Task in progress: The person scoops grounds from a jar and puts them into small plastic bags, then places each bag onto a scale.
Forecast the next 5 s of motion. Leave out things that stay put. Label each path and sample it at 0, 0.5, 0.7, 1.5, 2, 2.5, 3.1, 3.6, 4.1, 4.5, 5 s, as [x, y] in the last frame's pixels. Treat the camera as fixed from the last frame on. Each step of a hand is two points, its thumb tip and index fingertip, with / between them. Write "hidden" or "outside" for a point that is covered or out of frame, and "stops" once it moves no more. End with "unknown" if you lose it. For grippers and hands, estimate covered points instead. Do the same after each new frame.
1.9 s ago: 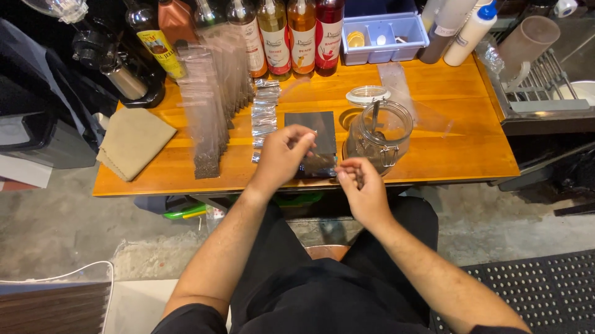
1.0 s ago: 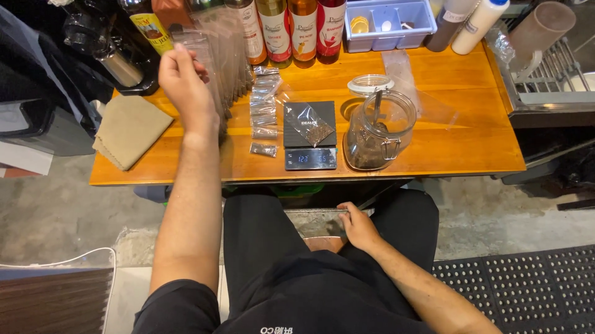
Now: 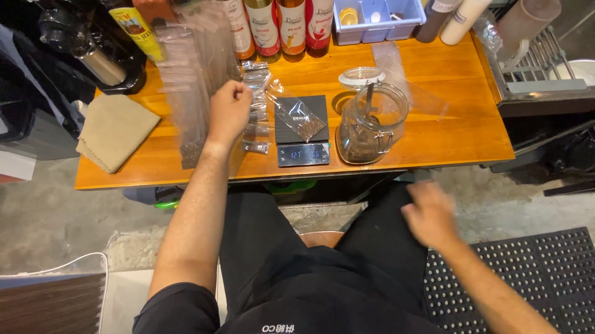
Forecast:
small clear bag of grounds: [297, 115] [297, 115] [298, 112] [175, 132] [172, 124] stops
stack of filled clear bags: [187, 100] [187, 100] [187, 100] [187, 100] [187, 100] [182, 107] [184, 99] [184, 87] [173, 86] [175, 86] [180, 90]
left hand: [250, 92]/[251, 96] [270, 108]/[273, 102] [269, 102]/[275, 100] [159, 117]/[151, 103] [157, 125]/[158, 121] [207, 151]/[152, 137] [211, 142]/[158, 117] [211, 125]/[159, 103] [196, 117]/[155, 103] [202, 112]/[150, 101] [204, 124]/[154, 111]
right hand: [407, 206]/[409, 188] [465, 219]/[476, 210] [456, 225]/[463, 218] [368, 205]/[371, 197] stops

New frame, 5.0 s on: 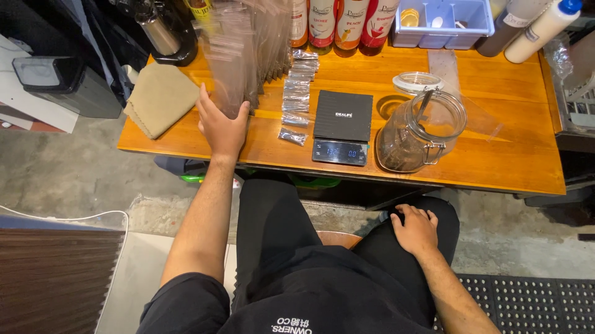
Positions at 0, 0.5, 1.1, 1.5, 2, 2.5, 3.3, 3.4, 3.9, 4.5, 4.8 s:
glass jar of grounds: [419, 133] [419, 133] [416, 129] [419, 130] [466, 128] [496, 127] stops
black digital scale: [342, 128] [342, 128] [342, 128] [342, 128] [342, 128] [342, 128] [341, 124] [340, 124] [380, 131] [411, 129] [409, 130]
left hand: [246, 104]/[203, 84] [276, 124]/[269, 120] [276, 125]/[265, 112] [276, 124]/[264, 112] [275, 124]/[265, 111] [225, 119]/[212, 114] [231, 125]/[210, 117] [231, 125]/[210, 117] [230, 124]/[212, 118] [302, 140]/[270, 105] [294, 137]/[273, 113]
right hand: [395, 215]/[398, 209] [411, 207]/[417, 208] [405, 133]/[484, 96] [404, 131]/[477, 90] [457, 132]/[532, 95] [528, 131]/[593, 107] [301, 160]/[329, 121] [302, 156]/[330, 117] [352, 158]/[376, 123] [373, 158]/[406, 131] [335, 166]/[344, 151]

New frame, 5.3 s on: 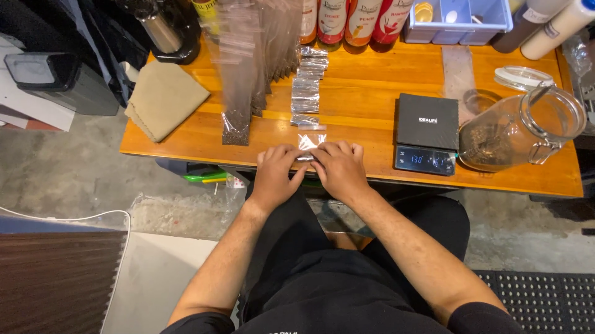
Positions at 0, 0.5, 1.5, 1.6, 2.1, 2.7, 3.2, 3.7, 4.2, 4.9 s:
small clear bag of grounds: [236, 102] [236, 102] [236, 102] [236, 102] [236, 102] [234, 112] [299, 172] [344, 171] [353, 189] [350, 186]
rolled shiny plastic packet: [308, 151] [315, 158] [312, 156] [304, 149] [300, 127] stops
left hand: [306, 171]/[304, 154] [308, 166]/[308, 161] [308, 164]/[310, 155] [301, 157]/[303, 148] [293, 133]/[295, 122] [233, 132]/[222, 131] [288, 167]/[283, 166] [350, 181]/[351, 179] [343, 187]/[347, 184] [349, 193]/[354, 185]
right hand: [313, 165]/[312, 155] [325, 162]/[323, 157] [322, 162]/[318, 157] [313, 155]/[310, 149] [311, 137]/[309, 128] [346, 159]/[347, 152] [331, 196]/[340, 171] [350, 190]/[347, 187] [361, 187]/[356, 185] [355, 196]/[358, 189]

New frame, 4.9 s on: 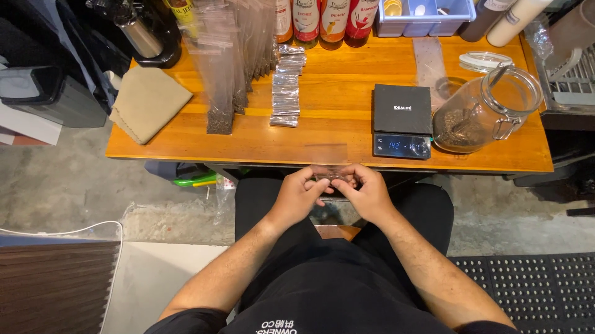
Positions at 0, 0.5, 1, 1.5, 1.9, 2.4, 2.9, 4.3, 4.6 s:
small clear bag of grounds: [329, 173] [330, 176] [327, 178] [330, 181] [331, 181] [330, 179] [329, 174] [324, 75] [318, 57]
left hand: [328, 180]/[333, 172] [323, 176]/[327, 171] [317, 173]/[325, 169] [321, 174]/[327, 169] [321, 172]/[324, 172] [319, 174]/[324, 169] [328, 179]/[328, 171] [284, 116]/[276, 104] [262, 128]/[255, 118]
right hand: [335, 184]/[338, 176] [338, 177]/[339, 176] [334, 181]/[328, 173] [342, 174]/[335, 169] [329, 188]/[329, 172] [339, 172]/[332, 169] [337, 172]/[338, 170] [333, 70]/[341, 68] [328, 52]/[333, 54]

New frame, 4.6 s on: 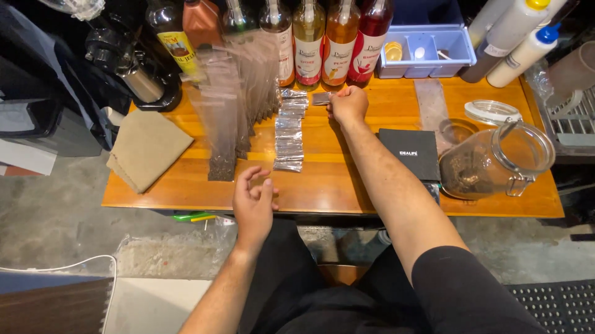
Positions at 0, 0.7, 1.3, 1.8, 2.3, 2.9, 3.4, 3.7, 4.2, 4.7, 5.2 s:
black digital scale: [412, 160] [412, 160] [412, 160] [412, 167] [381, 168] [371, 170] [376, 173] stops
small clear bag of grounds: [222, 145] [222, 145] [222, 145] [222, 145] [222, 145] [224, 143] [232, 151] [262, 182] [344, 191] [352, 217] [358, 205]
left hand: [268, 181]/[260, 169] [286, 164]/[298, 148] [329, 188]/[342, 184] [312, 188]/[309, 174] [291, 185]/[282, 173] [219, 163]/[212, 160] [226, 168]/[224, 169] [258, 180]/[254, 175] [334, 210]/[336, 205] [335, 211]/[337, 207] [346, 221]/[348, 211]
right hand: [332, 95]/[336, 97] [299, 164]/[309, 128] [541, 176]/[586, 175] [374, 201]/[405, 172] [358, 198]/[382, 166] [397, 202]/[405, 190] [385, 221]/[385, 213] [366, 228]/[364, 218] [347, 213]/[339, 215] [356, 237]/[345, 219] [356, 220]/[351, 216]

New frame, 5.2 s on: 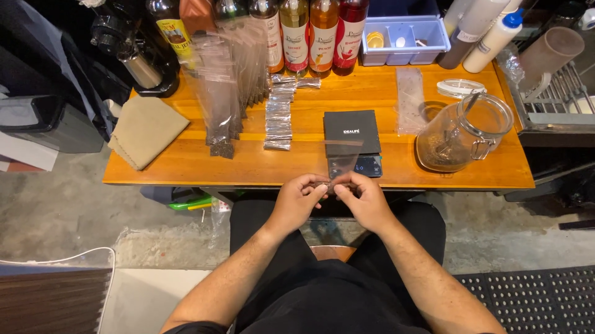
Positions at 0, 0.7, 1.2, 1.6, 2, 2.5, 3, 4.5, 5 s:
small clear bag of grounds: [337, 173] [328, 188] [334, 179] [328, 186] [325, 190] [327, 185] [327, 190] [321, 175] [312, 93]
left hand: [326, 187]/[328, 179] [317, 185]/[319, 182] [324, 190]/[323, 183] [318, 185]/[322, 179] [315, 182]/[315, 181] [322, 187]/[322, 184] [320, 187]/[322, 183] [315, 176]/[314, 171] [242, 133]/[235, 127]
right hand: [335, 186]/[330, 184] [337, 187]/[327, 184] [331, 190]/[331, 187] [338, 183]/[332, 181] [327, 200]/[328, 184] [329, 189]/[329, 183] [337, 185]/[331, 183] [327, 173]/[325, 166] [319, 90]/[321, 86]

